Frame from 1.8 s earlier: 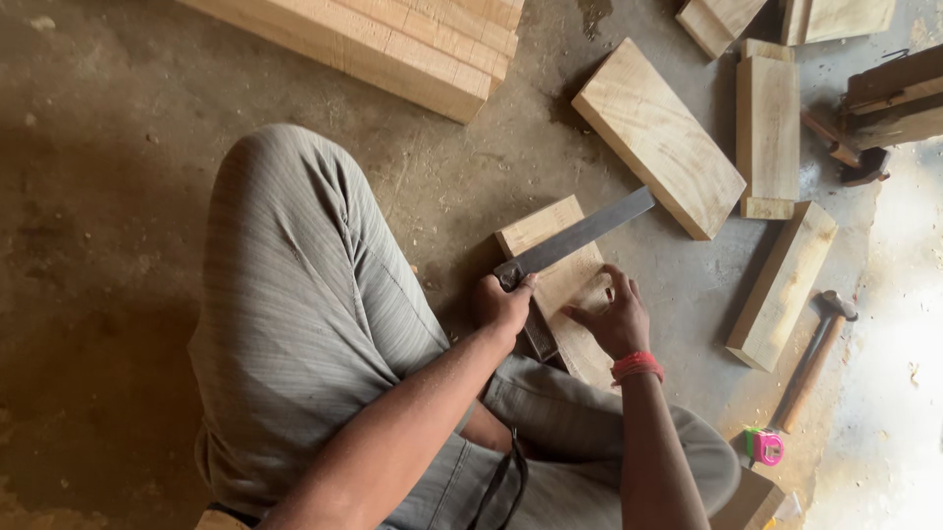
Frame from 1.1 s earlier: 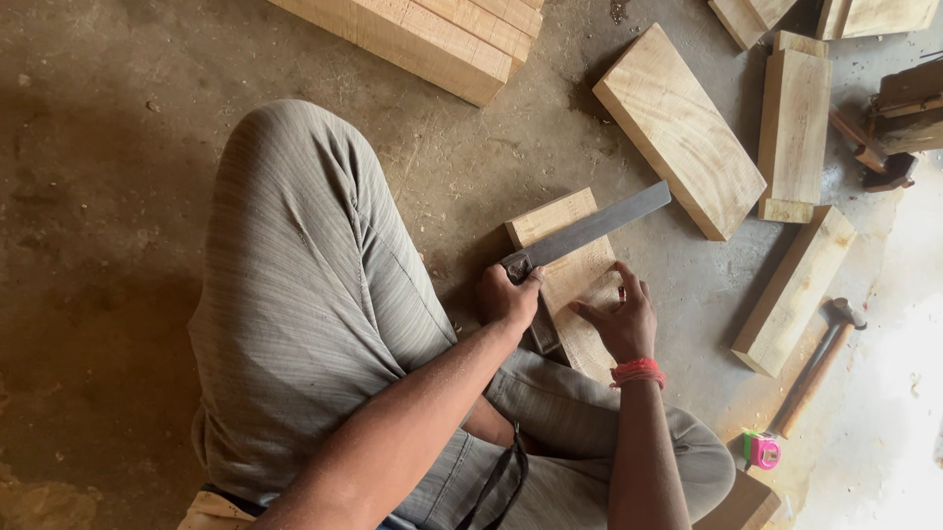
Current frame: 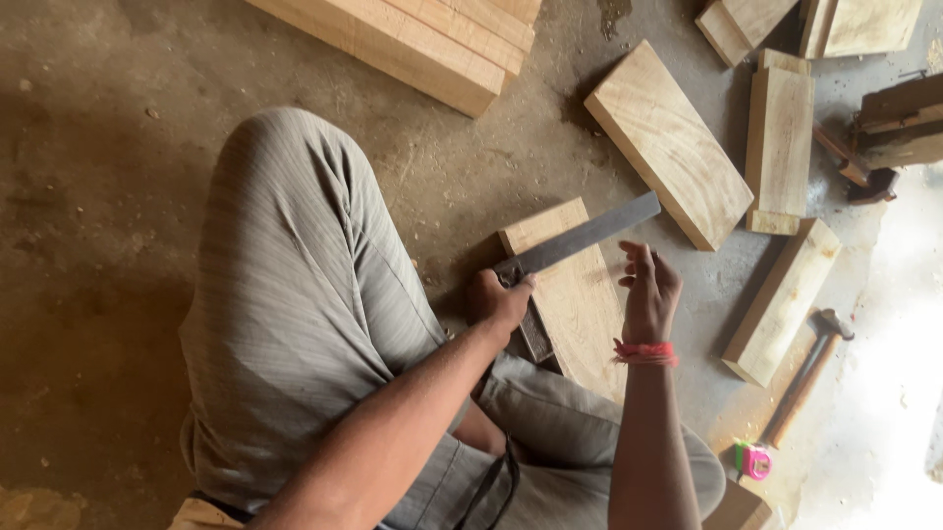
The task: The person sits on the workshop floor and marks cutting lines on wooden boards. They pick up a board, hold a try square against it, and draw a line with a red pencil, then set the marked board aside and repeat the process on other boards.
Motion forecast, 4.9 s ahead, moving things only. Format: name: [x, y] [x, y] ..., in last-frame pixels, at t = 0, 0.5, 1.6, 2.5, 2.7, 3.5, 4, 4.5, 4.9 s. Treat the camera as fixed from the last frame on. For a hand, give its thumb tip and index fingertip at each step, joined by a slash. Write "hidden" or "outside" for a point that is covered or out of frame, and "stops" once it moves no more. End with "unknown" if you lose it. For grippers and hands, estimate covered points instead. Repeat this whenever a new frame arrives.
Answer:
metal try square: [572, 241] [555, 251] [597, 257] [705, 282] [714, 299] stops
pale wooden board: [575, 299] [573, 303] [566, 287] [578, 308] [581, 301] [598, 286] [621, 277] [632, 339] [641, 335]
left hand: [536, 276]/[505, 282] [536, 279]/[516, 287] [557, 291]/[543, 303] [551, 330]/[611, 335] [541, 319]/[610, 313] [537, 302]/[611, 251] [571, 191]/[596, 219] [599, 257]/[595, 274] [583, 259]/[587, 261]
right hand: [637, 254]/[621, 250] [565, 219]/[562, 227] [590, 312]/[594, 302] [663, 325]/[686, 311] [730, 350]/[729, 352] [707, 360]/[696, 356] [663, 346]/[652, 343] [572, 330]/[541, 317] [590, 338]/[553, 325]

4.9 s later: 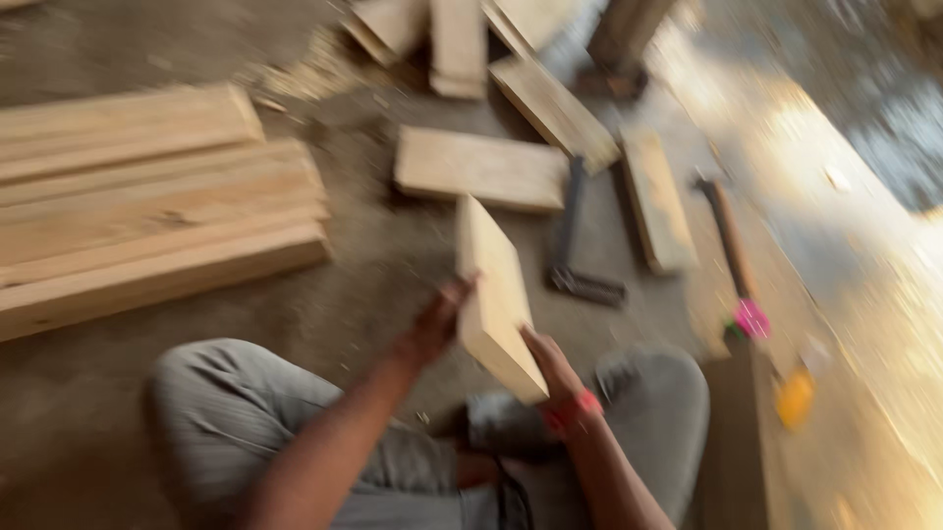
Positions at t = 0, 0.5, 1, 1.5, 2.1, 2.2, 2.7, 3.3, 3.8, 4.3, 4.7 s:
metal try square: [567, 236] [567, 236] [567, 236] [567, 236] [567, 236] [567, 236] [567, 236] [567, 236] [565, 237] [737, 260] [818, 489]
pale wooden board: [497, 297] [495, 157] [537, 150] stops
wide wooden board: [737, 439] [737, 439] [759, 462] [805, 411] [641, 260] [618, 271] [585, 302] [481, 136] stops
left hand: [469, 281]/[485, 280] [395, 224]/[414, 217] [418, 246]/[424, 252] [436, 270]/[435, 275] [461, 281]/[456, 283] [462, 281]/[457, 283] [457, 267]/[455, 276] [405, 237]/[419, 252] [422, 259]/[427, 268] [419, 262]/[420, 272] [419, 278]/[413, 284]
right hand: [524, 327]/[497, 341] [492, 206]/[484, 217] [727, 468]/[790, 477] [790, 464]/[790, 477] [625, 355]/[652, 335] [613, 361]/[642, 337] [619, 333]/[610, 342] [511, 232]/[501, 239] [541, 278]/[567, 275] [661, 314]/[684, 314] [758, 487]/[783, 512]

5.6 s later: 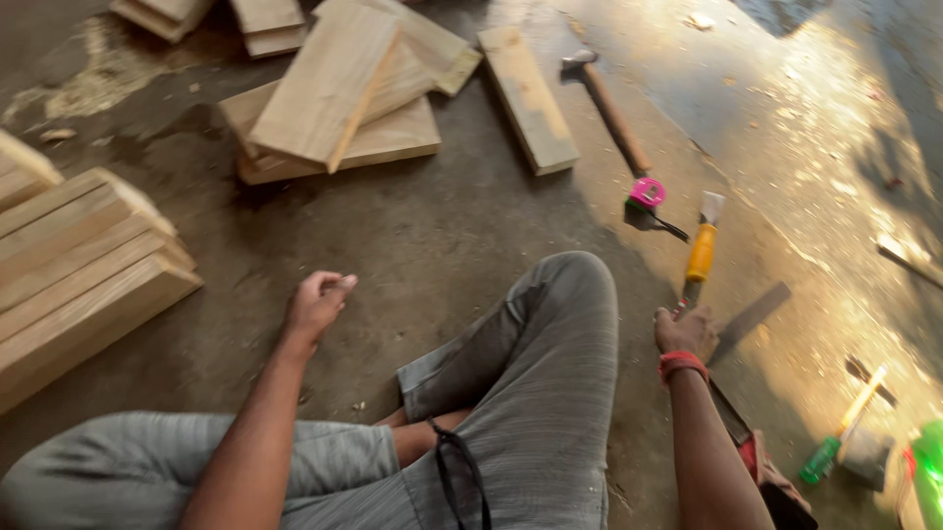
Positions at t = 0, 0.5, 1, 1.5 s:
left hand: [355, 275]/[349, 276] [356, 274]/[336, 273] [366, 290]/[342, 279] [366, 294]/[342, 282]
right hand: [662, 306]/[698, 304] [535, 279]/[571, 249] stops

